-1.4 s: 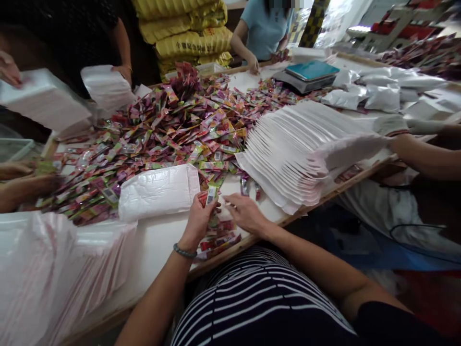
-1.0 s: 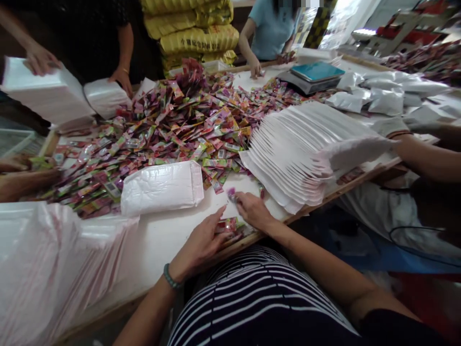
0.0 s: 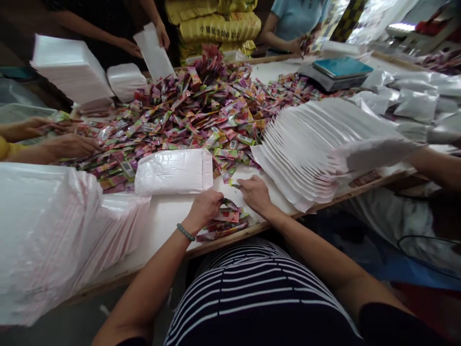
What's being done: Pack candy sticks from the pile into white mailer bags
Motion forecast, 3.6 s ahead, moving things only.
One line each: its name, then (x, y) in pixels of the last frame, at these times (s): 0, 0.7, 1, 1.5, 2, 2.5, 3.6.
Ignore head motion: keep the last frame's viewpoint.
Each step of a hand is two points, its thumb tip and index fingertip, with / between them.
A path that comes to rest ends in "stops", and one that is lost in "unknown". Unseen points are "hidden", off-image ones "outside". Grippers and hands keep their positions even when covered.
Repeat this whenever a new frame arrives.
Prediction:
white bubble mailer bag: (174, 172) (174, 172) (174, 172) (174, 172) (174, 175) (182, 193) (186, 195)
bunch of candy sticks: (224, 220) (225, 230) (226, 220) (215, 215) (233, 187) (218, 196) hidden
left hand: (220, 202)/(222, 206) (220, 234)/(222, 226) (212, 226)/(219, 218) (205, 207)/(203, 197) (202, 185)/(196, 177) (203, 198)/(205, 190) (210, 195)/(213, 191)
right hand: (242, 189)/(238, 186) (225, 239)/(216, 220) (229, 224)/(217, 209) (225, 213)/(211, 207) (237, 201)/(227, 188) (231, 202)/(218, 191) (220, 208)/(213, 202)

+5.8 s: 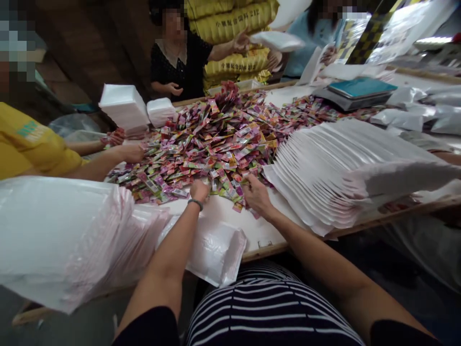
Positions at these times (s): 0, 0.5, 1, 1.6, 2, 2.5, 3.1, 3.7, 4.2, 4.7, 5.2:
white bubble mailer bag: (209, 248) (209, 248) (209, 248) (209, 248) (209, 248) (209, 248) (209, 248) (205, 236) (200, 238) (203, 227) (202, 226)
bunch of green and red candy sticks: hidden hidden hidden (252, 195) (253, 228) (262, 230) (262, 230) (259, 224) (246, 222) (254, 224) (249, 216)
right hand: (244, 186)/(239, 184) (236, 179)/(236, 177) (222, 183)/(226, 182) (242, 192)/(243, 185) (248, 241)/(245, 220) (249, 201)/(247, 202) (241, 179)/(239, 179) (261, 235)/(256, 209) (242, 226)/(247, 203) (261, 236)/(249, 219) (253, 223)/(244, 212)

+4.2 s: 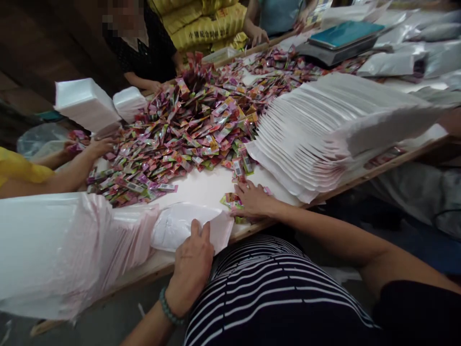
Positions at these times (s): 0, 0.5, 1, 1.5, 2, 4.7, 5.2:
white bubble mailer bag: (189, 228) (191, 217) (190, 216) (189, 215) (177, 178) (206, 174) (207, 169)
left hand: (202, 241)/(207, 224) (208, 225)/(203, 203) (215, 222)/(209, 197) (228, 219)/(219, 189) (190, 197)/(191, 160) unknown
right hand: (231, 209)/(235, 185) (252, 215)/(238, 200) (239, 204)/(229, 195) (224, 209)/(221, 210) (166, 172)/(162, 169) (226, 187)/(220, 183) (225, 183)/(222, 177)

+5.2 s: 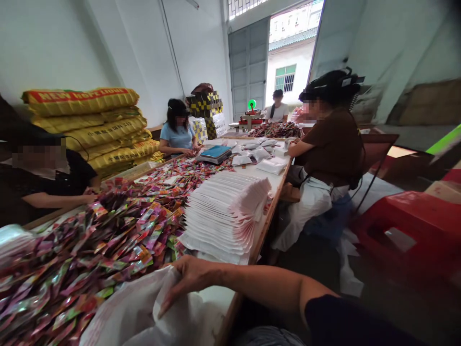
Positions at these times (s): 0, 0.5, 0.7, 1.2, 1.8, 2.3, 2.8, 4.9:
white bubble mailer bag: (140, 312) outside outside outside outside outside outside (191, 314)
right hand: (164, 319)/(162, 310) (168, 299)/(177, 307) (183, 294)/(186, 297) (151, 308)/(146, 311) (233, 289)/(241, 289) (183, 330)/(184, 319) (185, 312)/(188, 302) (181, 332)/(182, 309)

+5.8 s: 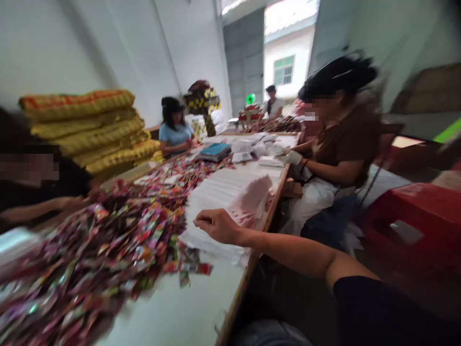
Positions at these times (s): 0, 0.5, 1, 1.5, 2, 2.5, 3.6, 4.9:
bunch of mixed candy sticks: hidden hidden hidden (180, 312) (211, 339) (185, 325) outside outside
right hand: (198, 220)/(198, 224) (174, 306)/(178, 307) (153, 293)/(154, 296) (188, 315)/(177, 311) outside/(190, 324) (195, 320)/(190, 317) (208, 278)/(202, 270) (177, 271)/(177, 273)

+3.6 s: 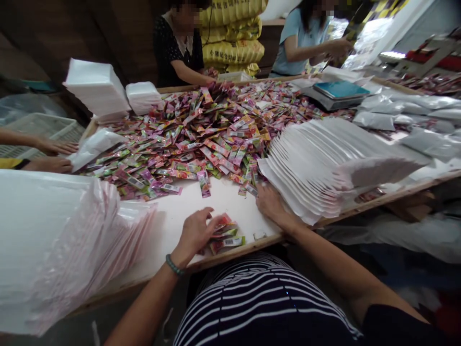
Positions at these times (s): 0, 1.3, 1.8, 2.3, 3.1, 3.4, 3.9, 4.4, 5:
bunch of mixed candy sticks: (223, 236) (220, 232) (220, 232) (220, 232) (218, 240) (216, 236) (207, 244) (223, 211) (234, 208)
white bubble mailer bag: (43, 235) (43, 235) (43, 235) (43, 235) (43, 235) (43, 235) (8, 250) (118, 187) (207, 195)
left hand: (220, 215)/(215, 211) (224, 179)/(218, 181) (215, 180)/(217, 184) (220, 196)/(216, 193) (212, 249)/(214, 228) (210, 244)/(211, 228) (32, 255)/(30, 230) (85, 228)/(97, 187) (220, 203)/(221, 206)
right hand: (258, 197)/(255, 189) (243, 175)/(240, 177) (234, 195)/(234, 195) (243, 193)/(244, 191) (220, 255)/(209, 228) (219, 252)/(208, 226) (220, 240)/(205, 236) (230, 221)/(223, 213) (242, 216)/(234, 201)

